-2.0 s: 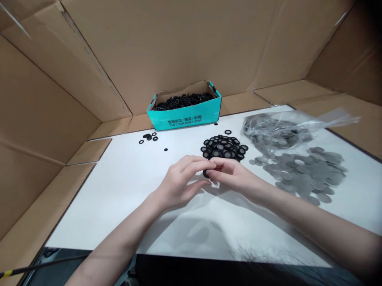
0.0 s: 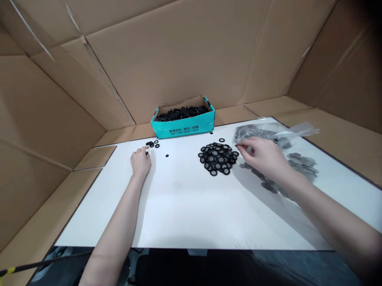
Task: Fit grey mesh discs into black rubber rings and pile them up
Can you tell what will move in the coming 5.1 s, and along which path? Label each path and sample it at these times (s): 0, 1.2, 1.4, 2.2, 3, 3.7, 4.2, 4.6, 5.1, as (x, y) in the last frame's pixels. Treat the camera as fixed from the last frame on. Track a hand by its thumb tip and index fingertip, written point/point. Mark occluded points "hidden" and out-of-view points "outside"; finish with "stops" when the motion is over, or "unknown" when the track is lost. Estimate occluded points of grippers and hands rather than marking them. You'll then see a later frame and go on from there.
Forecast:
black rubber ring: (146, 153) (148, 155) (155, 152) (196, 172) (199, 170) stops
grey mesh disc: hidden (263, 155) (267, 150) (198, 171) stops
left hand: (147, 155)/(148, 148) (147, 155)/(151, 151) (154, 152)/(157, 149) (200, 178)/(198, 169) (199, 171)/(201, 162) (198, 171)/(198, 167) (198, 172)/(198, 168) (196, 173)/(202, 172) (199, 173)/(202, 171)
right hand: (241, 147)/(236, 150) (264, 154)/(265, 156) (267, 149)/(271, 153) (197, 169)/(203, 174) (203, 173)/(206, 178) (205, 172)/(209, 177) (206, 172)/(210, 178) (205, 172)/(209, 178) (204, 173)/(205, 177)

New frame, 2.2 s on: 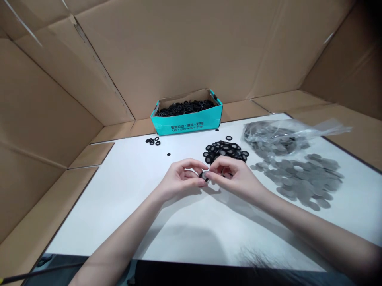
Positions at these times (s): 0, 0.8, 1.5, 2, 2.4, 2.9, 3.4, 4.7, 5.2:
left hand: (208, 183)/(205, 171) (206, 175)/(208, 163) (205, 175)/(205, 170) (205, 175)/(206, 171) (203, 176)/(210, 175) (206, 177)/(210, 175) (205, 180)/(208, 179) (204, 180)/(207, 178) (204, 180)/(207, 181)
right hand: (205, 173)/(210, 178) (211, 177)/(214, 182) (213, 176)/(219, 182) (214, 176)/(219, 182) (213, 175)/(218, 182) (212, 177)/(213, 181) (213, 177)/(218, 185) (212, 177)/(211, 178) (213, 178)/(217, 185)

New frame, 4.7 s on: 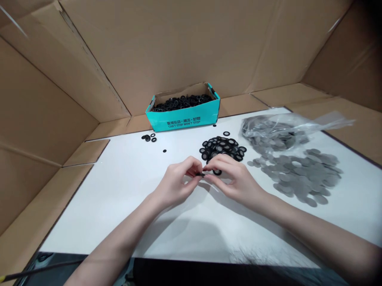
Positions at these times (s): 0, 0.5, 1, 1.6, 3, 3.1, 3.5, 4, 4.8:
black rubber ring: (201, 173) (202, 175) (201, 172) (202, 174) (205, 176) (206, 176) (206, 177) (225, 148) hidden
grey mesh disc: (201, 173) (202, 175) (201, 172) (202, 174) (205, 176) (206, 176) (207, 177) (225, 148) hidden
left hand: (199, 177)/(201, 175) (198, 177)/(201, 178) (199, 174)/(201, 174) (199, 177)/(203, 175) (212, 183)/(208, 171) (212, 181)/(208, 171) (211, 184)/(209, 171) (186, 161)/(189, 148) (150, 148)/(149, 139)
right hand: (206, 174)/(206, 175) (208, 175)/(212, 182) (206, 174)/(206, 176) (208, 174)/(212, 182) (202, 175)/(208, 181) (203, 175)/(207, 181) (202, 176)/(208, 182) (223, 149)/(225, 150) (237, 139)/(244, 151)

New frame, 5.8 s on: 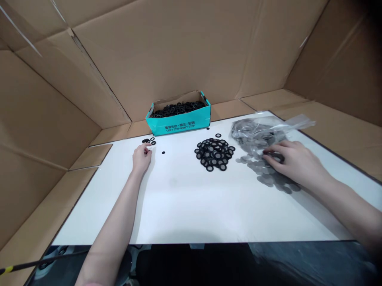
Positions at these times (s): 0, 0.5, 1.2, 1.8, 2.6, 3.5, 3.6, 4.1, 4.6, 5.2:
black rubber ring: (147, 149) (147, 150) (147, 150) (148, 151) (183, 160) (194, 169) stops
grey mesh disc: hidden (255, 150) (260, 146) (260, 146) (195, 162) (198, 171) stops
left hand: (149, 152)/(151, 146) (148, 152)/(152, 146) (151, 151)/(154, 146) (154, 151)/(157, 149) (187, 163)/(187, 158) (198, 171)/(199, 167) (198, 170)/(198, 167) (195, 170)/(196, 169) (193, 170)/(197, 172) (195, 172)/(197, 173)
right hand: (264, 155)/(265, 155) (256, 148)/(257, 150) (260, 147)/(261, 147) (259, 146)/(262, 147) (195, 162)/(202, 164) (199, 172)/(201, 178) (199, 173)/(200, 177) (201, 171)/(204, 175) stops

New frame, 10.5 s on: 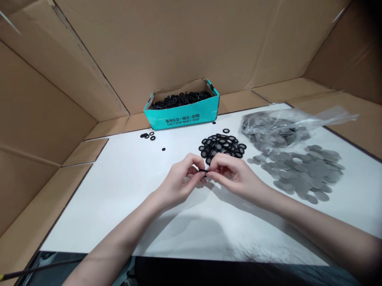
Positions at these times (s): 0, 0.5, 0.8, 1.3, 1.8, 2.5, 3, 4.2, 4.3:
left hand: (203, 173)/(202, 171) (201, 175)/(202, 170) (203, 173)/(200, 168) (201, 177)/(201, 173) (203, 176)/(203, 173) (202, 177)/(204, 172) (202, 178)/(203, 173) (206, 180)/(209, 168) (208, 181)/(209, 168)

